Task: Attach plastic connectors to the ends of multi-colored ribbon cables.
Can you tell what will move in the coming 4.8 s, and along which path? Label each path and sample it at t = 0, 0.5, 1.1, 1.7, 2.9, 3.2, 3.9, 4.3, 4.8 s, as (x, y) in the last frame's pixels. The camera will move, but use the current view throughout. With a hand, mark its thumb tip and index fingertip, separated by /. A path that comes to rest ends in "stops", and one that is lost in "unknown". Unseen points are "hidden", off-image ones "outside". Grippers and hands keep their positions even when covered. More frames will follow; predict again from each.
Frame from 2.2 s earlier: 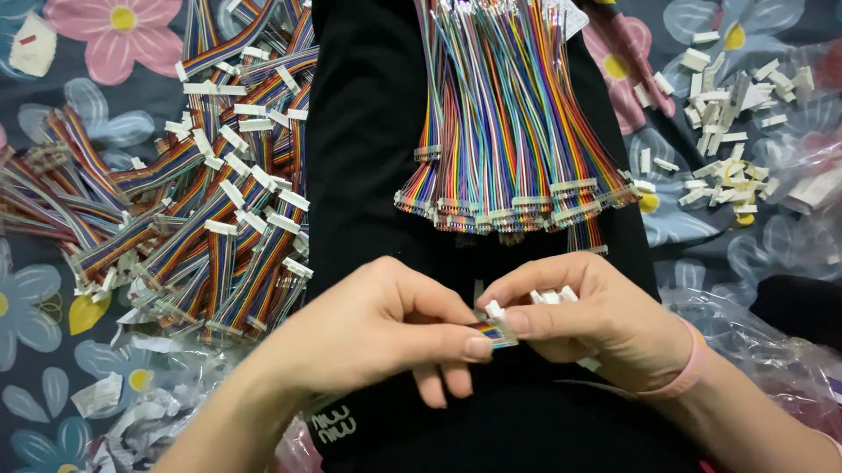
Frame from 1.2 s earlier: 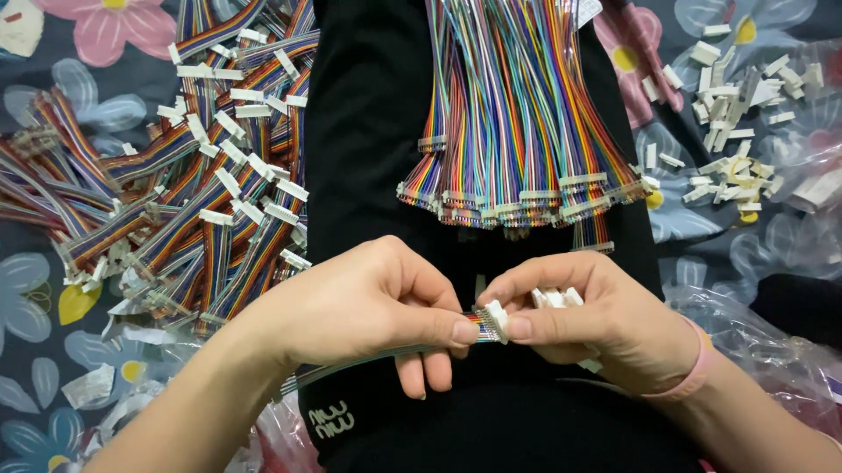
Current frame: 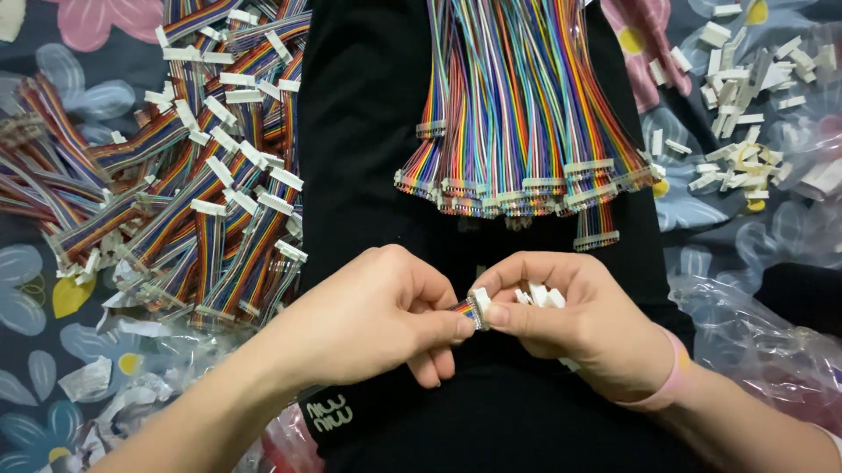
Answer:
rainbow ribbon cable: (395, 344) (398, 334) (394, 332) (395, 323) (357, 323) (376, 315) (260, 265) stops
white plastic connector: (482, 306) (478, 307) (474, 302) (469, 300) (460, 299) (447, 289) (260, 205) stops
handful of white plastic connectors: (543, 301) (539, 306) (527, 302) (527, 298) (521, 293) (522, 288) (559, 317) (588, 306) (603, 284)
left hand: (477, 326)/(450, 353) (458, 318)/(441, 360) (461, 318)/(422, 355) (449, 317)/(405, 341) (444, 310)/(418, 314) (448, 295)/(433, 309) (611, 170)/(614, 80) (546, 201)/(568, 140) (653, 131)/(608, 162)
right hand: (486, 312)/(475, 302) (481, 313)/(477, 312) (469, 316)/(472, 311) (470, 306)/(470, 304) (466, 305)/(460, 300) (457, 292)/(457, 296) (508, 245)/(487, 283) (548, 230)/(510, 263) (580, 201)/(589, 265)

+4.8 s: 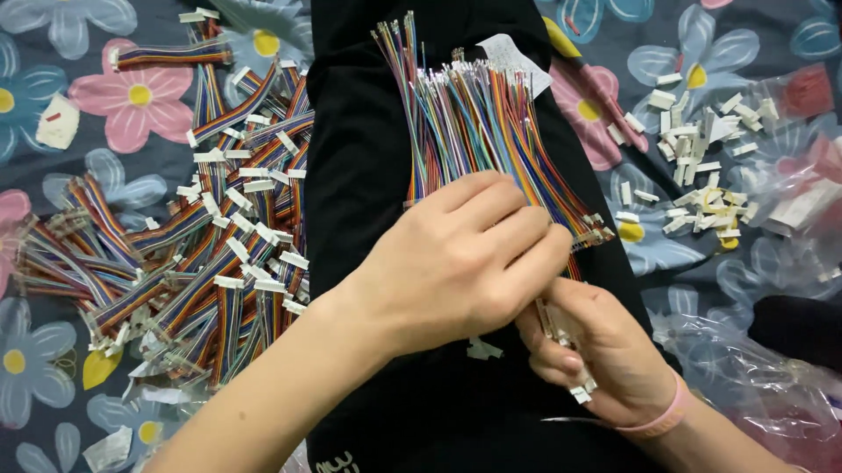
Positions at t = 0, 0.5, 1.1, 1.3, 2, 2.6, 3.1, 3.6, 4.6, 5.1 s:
rainbow ribbon cable: hidden hidden (513, 192) (514, 223) (506, 230) (427, 268) (426, 270) (436, 286) (399, 290) (430, 374)
handful of white plastic connectors: (563, 344) (572, 348) (594, 340) (593, 352) (567, 359) (534, 358) (531, 359) (531, 363) (519, 370) (566, 305)
left hand: (555, 232)/(528, 255) (494, 271)/(466, 253) (509, 238)/(495, 267) (501, 310)/(477, 342) (510, 333)/(536, 302) (443, 266)/(464, 241) (443, 292)/(481, 280) (404, 274)/(440, 286) (349, 239)/(386, 226) (476, 329)/(479, 337)
right hand: (535, 270)/(549, 328) (536, 283)/(510, 298) (561, 267)/(525, 247) (547, 296)/(517, 301) (508, 346)/(487, 366) (475, 365)/(468, 383) (479, 365)/(467, 374) (479, 368)/(461, 373) (465, 375)/(453, 388) (488, 298)/(488, 305)

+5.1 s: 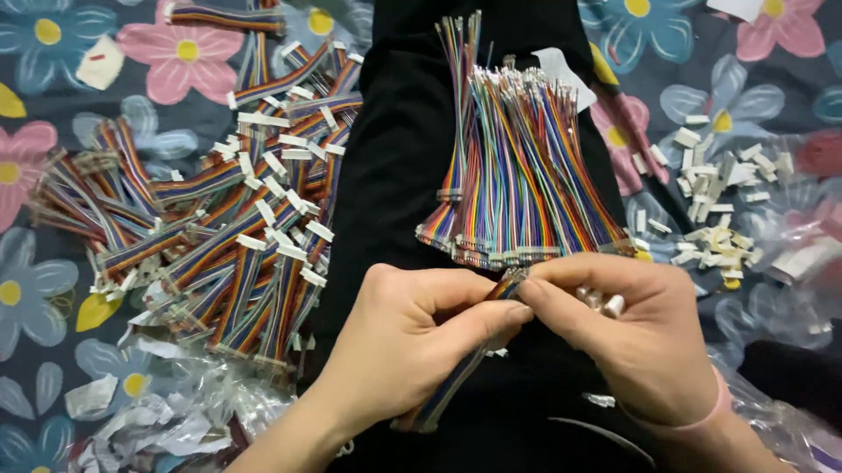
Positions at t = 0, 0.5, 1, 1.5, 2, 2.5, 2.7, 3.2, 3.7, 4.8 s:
rainbow ribbon cable: (464, 352) (468, 335) (470, 356) (465, 352) (468, 352) (469, 350) (460, 356) (462, 370) (456, 364) (453, 361)
handful of white plastic connectors: (603, 305) (580, 319) (589, 302) (591, 304) (578, 298) (584, 305) (585, 303) (582, 296) (579, 319) (571, 360)
left hand: (522, 312)/(520, 322) (504, 313)/(486, 338) (521, 317)/(517, 336) (516, 308)/(498, 337) (519, 323)/(523, 339) (527, 316)/(534, 330) (531, 315)/(529, 336) (529, 318)/(532, 345) (520, 311)/(525, 338) (513, 311)/(522, 335)
right hand: (526, 289)/(525, 297) (515, 311)/(514, 301) (525, 294)/(527, 304) (527, 287)/(527, 295) (515, 294)/(504, 295) (530, 263)/(510, 295) (524, 265)/(500, 291) (514, 275)/(500, 284) (533, 257)/(579, 324) (529, 271)/(572, 320)

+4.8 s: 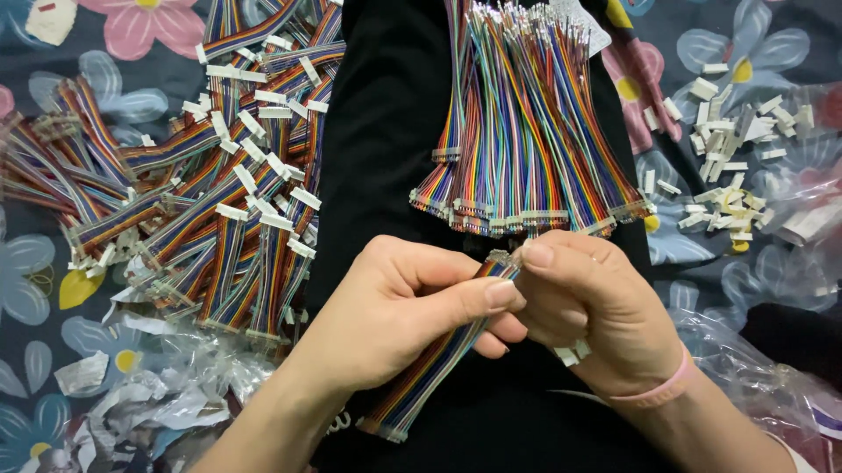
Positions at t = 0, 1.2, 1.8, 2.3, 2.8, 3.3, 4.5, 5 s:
rainbow ribbon cable: (445, 347) (442, 361) (448, 306) (430, 307) (433, 355) (459, 375) (410, 372) (408, 373)
white plastic connector: hidden hidden hidden hidden (502, 313) (501, 287) (503, 331) (500, 331)
handful of white plastic connectors: (574, 344) (578, 318) (571, 294) (562, 298) (554, 353) (540, 331) (550, 323) (551, 323)
left hand: (510, 294)/(521, 319) (518, 310)/(527, 333) (507, 281)/(515, 298) (484, 272)/(496, 285) (497, 346)/(521, 352) (537, 378)/(558, 375) (479, 359)/(482, 377) (484, 355)/(476, 380)
right hand: (528, 248)/(576, 300) (521, 255)/(484, 272) (514, 241)/(495, 250) (561, 252)/(489, 245) (508, 311)/(470, 296) (512, 285)/(492, 263) (514, 334)/(502, 326) (509, 337)/(492, 326)

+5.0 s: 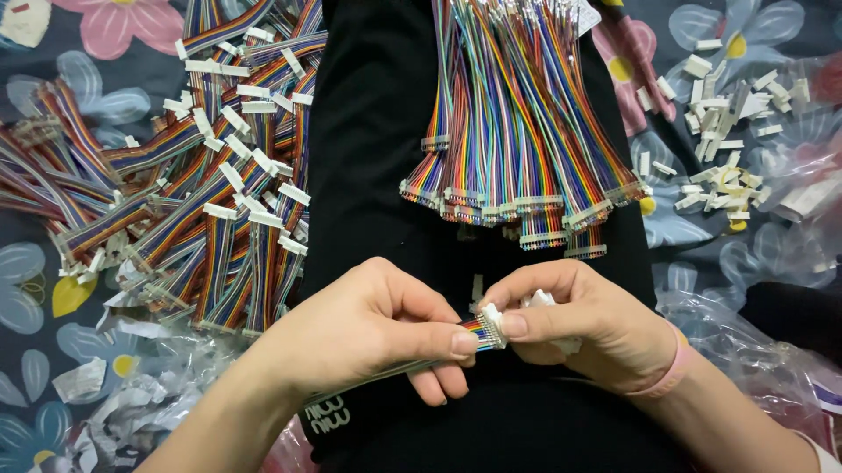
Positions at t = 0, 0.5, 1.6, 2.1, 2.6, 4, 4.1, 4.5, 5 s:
rainbow ribbon cable: (401, 367) (397, 364) (389, 366) (392, 367) (388, 376) (392, 378) (391, 378) (393, 385) (392, 377)
left hand: (478, 345)/(471, 370) (476, 345)/(468, 368) (473, 355)/(457, 372) (478, 351)/(452, 373) (473, 355)/(462, 376) (478, 360)/(465, 383) (482, 360)/(460, 384) (483, 365)/(469, 385) (482, 355)/(455, 381)

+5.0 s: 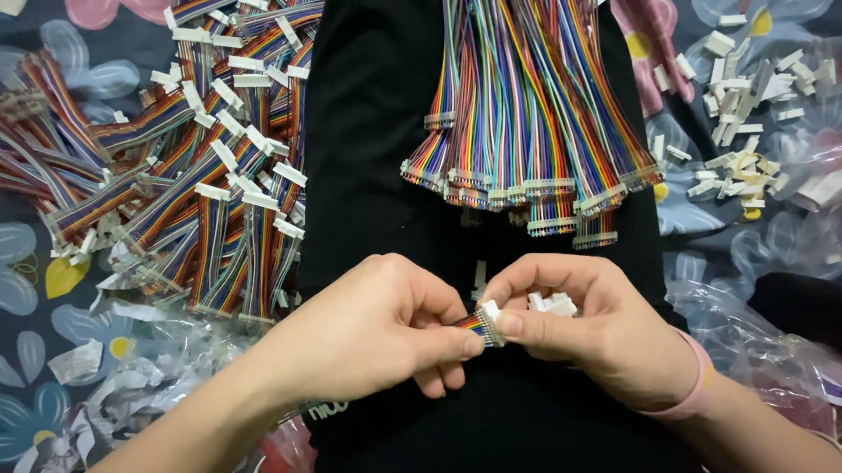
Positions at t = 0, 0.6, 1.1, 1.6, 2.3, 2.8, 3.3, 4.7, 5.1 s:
rainbow ribbon cable: (392, 365) (393, 350) (392, 348) (391, 341) (398, 332) (401, 318) (397, 317) (398, 319) (396, 325)
white plastic connector: (492, 317) (482, 305) (477, 305) (476, 309) (481, 289) (484, 286) (483, 287) stops
handful of white plastic connectors: (551, 306) (544, 305) (539, 306) (536, 309) (541, 295) (544, 291) (545, 290) (540, 291) (536, 292)
left hand: (487, 344)/(458, 370) (480, 329)/(462, 355) (467, 317)/(442, 360) (466, 322)/(433, 360) (475, 302)/(440, 347) (458, 299)/(418, 325) (456, 300)/(448, 311) (452, 309)/(416, 319) (458, 303)/(432, 320)
right hand: (495, 319)/(485, 313) (486, 310)/(482, 310) (479, 307)/(476, 308) (476, 314)/(478, 317) (484, 292)/(479, 286) (487, 285)/(481, 282) (489, 290)/(481, 280) (486, 293)/(478, 286) (482, 290)/(474, 284)

